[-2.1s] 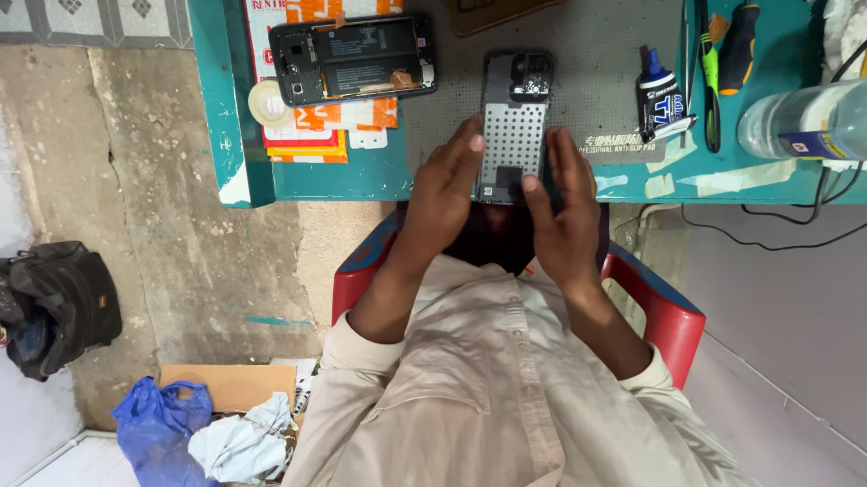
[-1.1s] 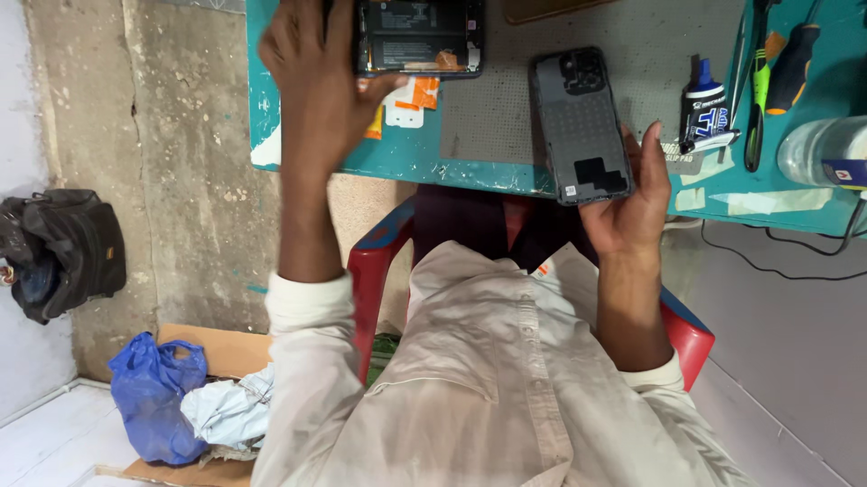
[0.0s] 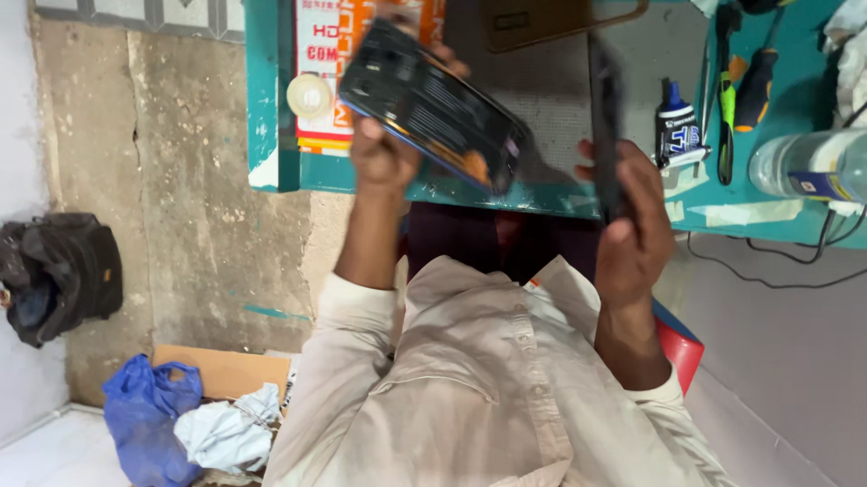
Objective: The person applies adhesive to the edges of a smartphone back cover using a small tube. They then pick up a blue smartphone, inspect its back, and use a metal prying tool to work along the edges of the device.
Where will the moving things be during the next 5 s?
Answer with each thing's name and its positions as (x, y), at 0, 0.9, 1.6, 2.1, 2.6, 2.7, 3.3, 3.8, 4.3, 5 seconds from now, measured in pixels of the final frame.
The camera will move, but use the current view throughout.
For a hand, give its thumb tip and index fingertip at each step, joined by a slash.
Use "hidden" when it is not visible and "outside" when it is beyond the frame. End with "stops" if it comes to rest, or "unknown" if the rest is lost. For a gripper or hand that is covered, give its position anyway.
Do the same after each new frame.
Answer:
blue phone back cover with dark inner side: (606, 129) (502, 153) (498, 156) (497, 155) (492, 151) (490, 155) (504, 192) (505, 207) (518, 208) (518, 265)
smartphone body: (433, 108) (504, 155) (500, 157) (499, 156) (494, 153) (492, 156) (507, 191) (507, 206) (519, 205) (522, 255)
left hand: (382, 124)/(406, 41) (447, 179)/(489, 56) (449, 182)/(492, 57) (451, 181)/(492, 57) (449, 181)/(493, 56) (447, 181)/(493, 55) (440, 215)/(514, 87) (442, 239)/(520, 107) (470, 252)/(538, 121) (488, 295)/(556, 224)
right hand: (620, 224)/(617, 151) (503, 226)/(513, 185) (503, 229)/(510, 189) (501, 233)/(508, 190) (500, 234)/(507, 190) (497, 237)/(505, 191) (576, 162)/(571, 165) (556, 174)/(559, 169) (561, 174)/(573, 160) (536, 220)/(539, 199)

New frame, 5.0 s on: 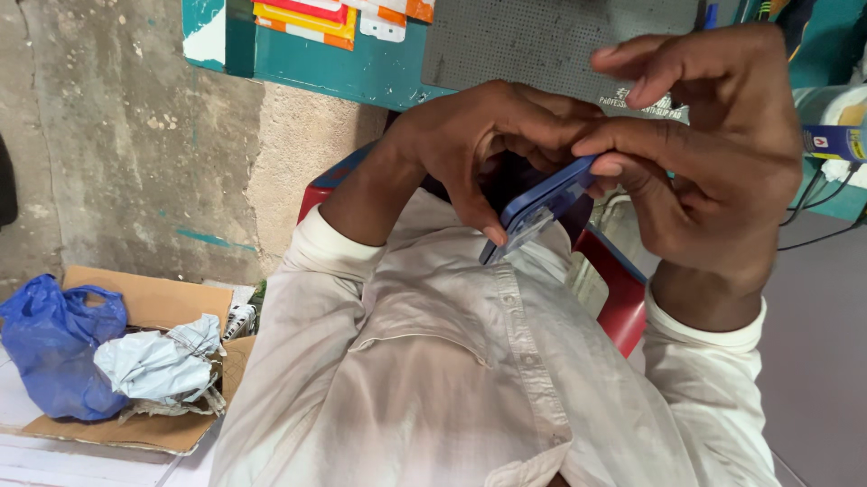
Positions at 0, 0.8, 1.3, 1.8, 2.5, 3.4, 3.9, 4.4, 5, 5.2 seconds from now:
blue phone back cover with dark inner side: (542, 214) (510, 225) (521, 206) (552, 60) (524, 41) (516, 44) (521, 64) (519, 68) (518, 101) (515, 111)
smartphone body: (542, 203) (510, 219) (514, 203) (545, 62) (521, 45) (512, 48) (517, 67) (516, 71) (518, 101) (515, 111)
left hand: (497, 247)/(588, 169) (502, 241)/(593, 169) (507, 201)/(579, 129) (537, 92)/outside (470, 50)/outside (408, 16)/outside (399, 8)/outside outside (451, 10)/(574, 18) (458, 19)/(588, 31)
right hand: (575, 160)/(588, 133) (557, 199)/(551, 163) (544, 153)/(547, 132) (535, 114)/(571, 107) (544, 114)/(564, 101) (550, 160)/(611, 134) (559, 177)/(610, 149) (567, 173)/(624, 135) (563, 153)/(591, 145) (553, 168)/(584, 159)

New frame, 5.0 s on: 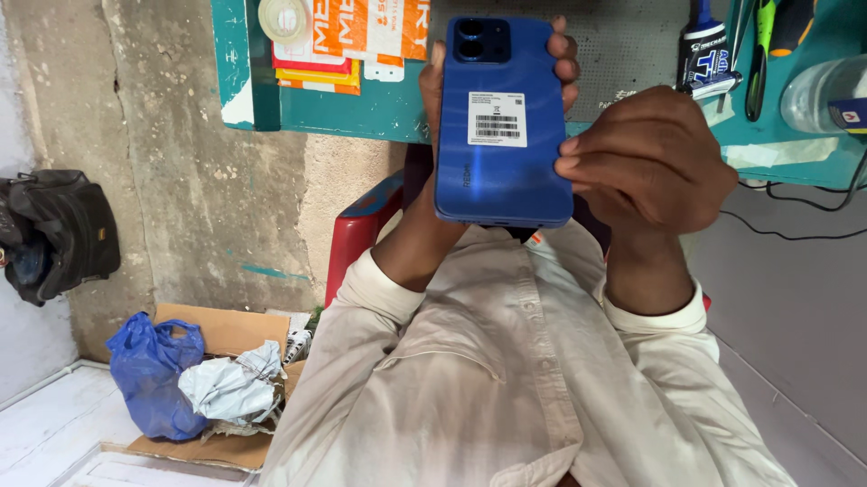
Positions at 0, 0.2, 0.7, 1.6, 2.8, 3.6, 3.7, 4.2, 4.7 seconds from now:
blue phone back cover with dark inner side: (501, 122) (498, 131) (516, 128) (565, 107) (576, 140) (590, 197) (589, 202) (562, 266) (555, 278)
smartphone body: (501, 122) (498, 131) (516, 128) (565, 107) (576, 140) (591, 192) (589, 197) (562, 260) (555, 272)
left hand: (435, 45)/(554, 36) (442, 52)/(569, 46) (453, 53)/(548, 35) (518, 139)/(514, 80) (524, 153)/(529, 111) (508, 185)/(535, 164) (512, 189)/(534, 168) (504, 270)/(523, 245) (533, 279)/(536, 261)
right hand: (541, 168)/(568, 158) (534, 183)/(562, 172) (557, 140)/(567, 149) (598, 127)/(601, 121) (618, 132)/(598, 153) (625, 197)/(624, 163) (616, 196)/(618, 165) (582, 246)/(585, 233) (582, 244)/(590, 243)

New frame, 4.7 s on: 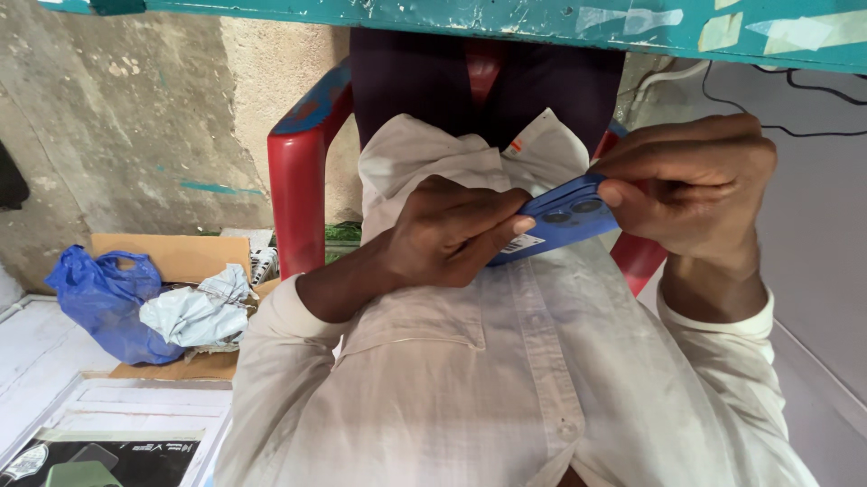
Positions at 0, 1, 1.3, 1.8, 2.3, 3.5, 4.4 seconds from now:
blue phone back cover with dark inner side: (555, 222) (572, 237) (572, 236) (547, 231) (553, 158) (526, 208) (512, 157)
smartphone body: (555, 214) (572, 231) (572, 230) (547, 228) (554, 155) (526, 208) (512, 157)
left hand: (527, 225)/(530, 201) (552, 237)/(543, 234) (552, 229)/(548, 222) (534, 211)/(532, 200) (521, 162)/(520, 142) (503, 153)/(501, 143) (475, 104)/(469, 96)
right hand: (592, 175)/(602, 171) (607, 237)/(617, 209) (590, 234)/(611, 206) (545, 196)/(608, 200) (655, 89)/(612, 89) (523, 147)/(518, 135) (571, 171)/(564, 158)

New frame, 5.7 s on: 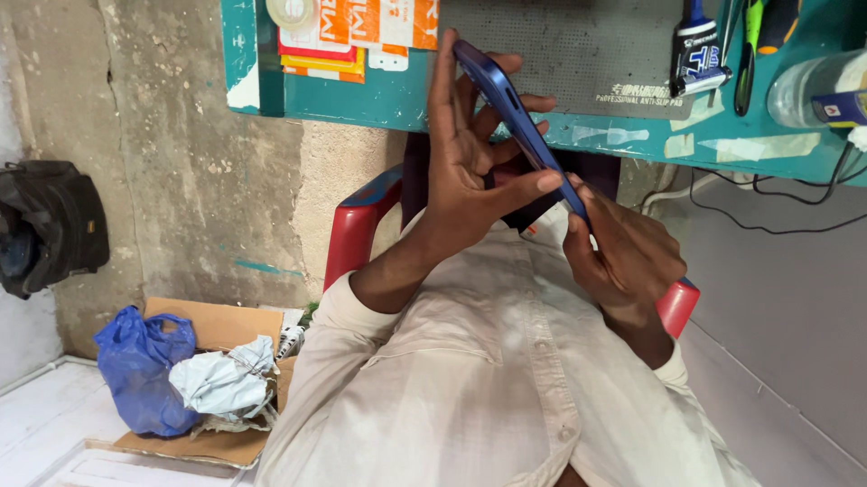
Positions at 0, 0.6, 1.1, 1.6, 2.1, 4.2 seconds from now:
blue phone back cover with dark inner side: (519, 131) (523, 136) (520, 133) (520, 134) (513, 132) (521, 221)
smartphone body: (523, 131) (527, 136) (526, 133) (522, 134) (519, 132) (525, 221)
left hand: (553, 179)/(451, 51) (562, 196)/(450, 53) (555, 197)/(447, 45) (549, 195)/(443, 50) (539, 184)/(451, 57) (529, 252)/(515, 137)
right hand: (576, 203)/(585, 181) (575, 213)/(586, 193) (571, 214)/(582, 194) (568, 215)/(581, 195) (546, 219)/(558, 193) (782, 91)/(783, 78)

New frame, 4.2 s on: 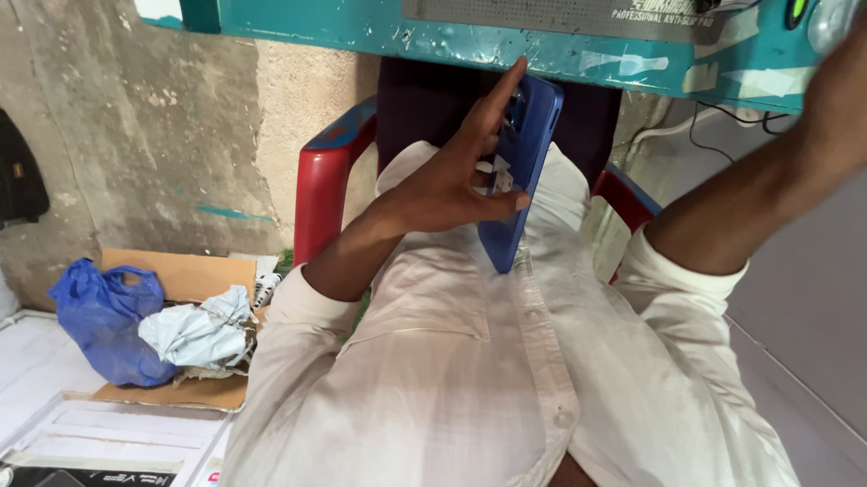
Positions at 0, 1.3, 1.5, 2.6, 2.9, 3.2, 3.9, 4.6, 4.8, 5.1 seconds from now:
thin metal prying tool: hidden (612, 256) (612, 257) (613, 261) (616, 271) (618, 271) (627, 288) (602, 274) (602, 273) hidden
left hand: (526, 204)/(513, 65) (527, 205)/(507, 66) (522, 212)/(510, 66) (525, 213)/(510, 66) (528, 215)/(514, 67) (531, 214)/(523, 69) (530, 214)/(518, 70) (533, 221)/(521, 74) (536, 221)/(523, 73) (528, 216)/(520, 76)
right hand: outside (576, 224)/(566, 221) (572, 227)/(564, 224) (571, 228)/(568, 226) (592, 235)/(561, 224) (589, 229)/(560, 209) (598, 247)/(564, 233) (584, 244)/(549, 219) (591, 252)/(551, 216) (611, 259)/(582, 237)

